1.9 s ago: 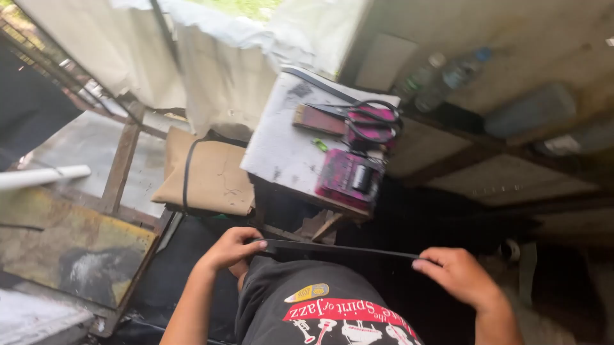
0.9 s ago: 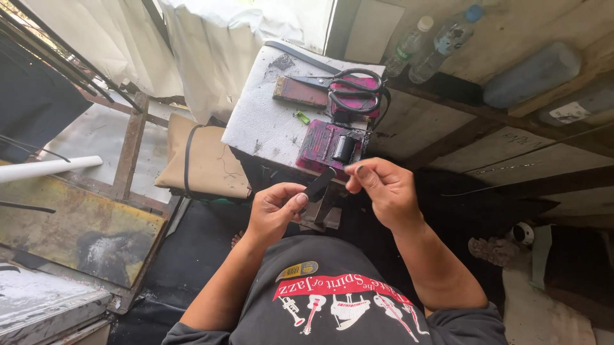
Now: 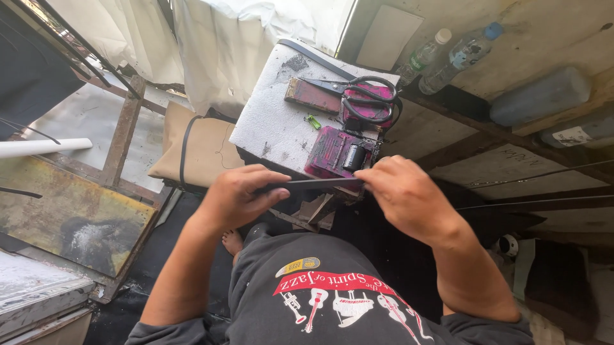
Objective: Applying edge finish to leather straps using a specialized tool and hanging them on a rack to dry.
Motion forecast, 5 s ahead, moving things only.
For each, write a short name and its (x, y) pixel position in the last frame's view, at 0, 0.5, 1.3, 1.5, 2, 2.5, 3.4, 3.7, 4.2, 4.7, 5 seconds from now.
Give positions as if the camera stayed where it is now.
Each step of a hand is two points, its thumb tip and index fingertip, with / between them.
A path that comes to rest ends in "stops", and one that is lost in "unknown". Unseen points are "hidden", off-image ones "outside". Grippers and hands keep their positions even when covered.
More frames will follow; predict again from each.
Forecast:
black leather strap: (321, 182) (293, 118) (326, 113) (331, 113) (317, 110) (260, 94) (247, 103) (269, 120) (258, 119) (261, 120) (264, 121)
left hand: (284, 191)/(289, 180) (219, 133)/(219, 124) (263, 113)/(266, 107) (270, 113)/(273, 107) (255, 105)/(256, 98) (204, 96)/(196, 90) (186, 101)/(183, 92) (230, 114)/(229, 100) (330, 148)/(335, 145) (333, 150)/(338, 149) (336, 153)/(342, 152)
right hand: (367, 181)/(360, 174) (413, 153)/(407, 151) (367, 153)/(372, 149) (363, 153)/(369, 148) (363, 154)/(366, 149) (365, 151)/(361, 150) (353, 150)/(348, 149) (354, 151)/(346, 154) (354, 152)/(349, 155) (356, 155)/(352, 158) (361, 157)/(357, 160)

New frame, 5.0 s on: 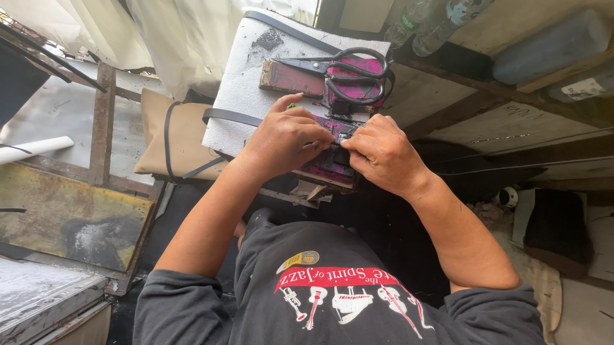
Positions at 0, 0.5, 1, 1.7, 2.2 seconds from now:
black leather strap: (238, 117) (240, 117) (245, 118) (390, 159) (406, 168)
right hand: (352, 145)/(347, 149) (369, 148)/(365, 155) (400, 156)/(395, 163) (478, 181)/(470, 184) (513, 200)/(511, 202)

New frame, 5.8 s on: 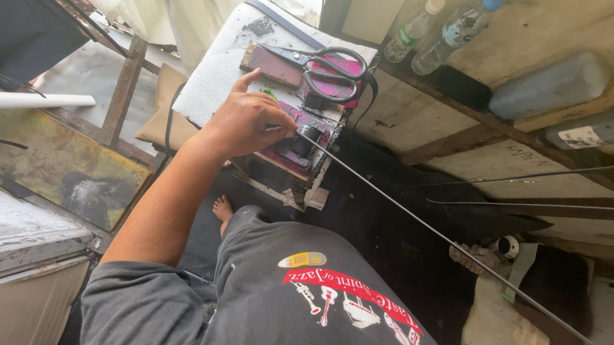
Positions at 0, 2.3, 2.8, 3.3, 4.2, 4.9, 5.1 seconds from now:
black leather strap: (422, 223) (419, 266) (419, 283) (455, 312) (456, 343) outside outside
left hand: (286, 130)/(294, 128) (298, 126)/(302, 123) (313, 131)/(315, 130) (368, 150)/(360, 157) outside outside outside

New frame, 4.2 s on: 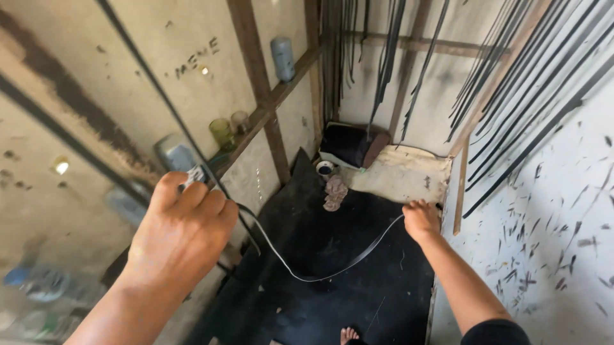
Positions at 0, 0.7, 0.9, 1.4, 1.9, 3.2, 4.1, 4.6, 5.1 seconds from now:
black leather strap: (321, 279) (376, 173) (356, 160) (398, 135) (390, 71) outside outside outside outside
left hand: (201, 211)/(213, 225) (386, 97)/(382, 104) (386, 91)/(383, 95) (383, 60)/(382, 59) outside outside outside outside outside
right hand: (408, 215)/(407, 214) (400, 111)/(402, 102) (389, 102)/(391, 99) (387, 69)/(392, 72) (400, 7)/(404, 1) outside outside outside outside

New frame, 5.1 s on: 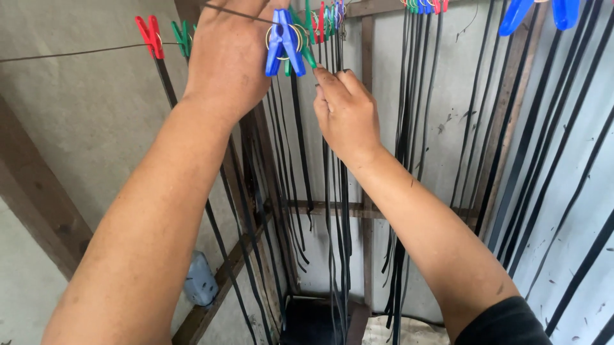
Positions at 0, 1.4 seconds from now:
black leather strap: (343, 206) (309, 236)
left hand: (265, 47)/outside (259, 267)/(246, 234)
right hand: (322, 88)/(316, 68) (315, 136)/(324, 118)

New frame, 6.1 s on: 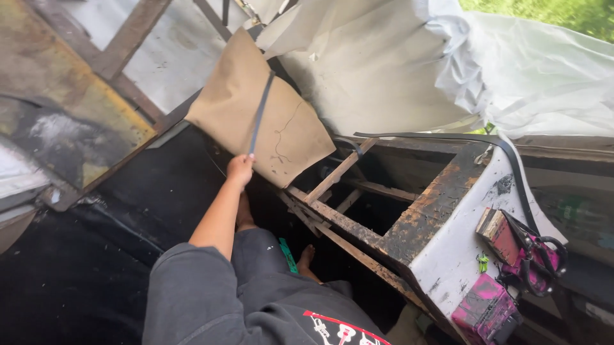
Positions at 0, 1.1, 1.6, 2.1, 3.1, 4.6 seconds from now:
black leather strap: (260, 115) (268, 280) outside outside (325, 314) (366, 342)
left hand: (252, 156)/(253, 160) (216, 262)/(230, 261) outside/(243, 331) outside (305, 301)/(314, 291) (294, 287)/(294, 256)

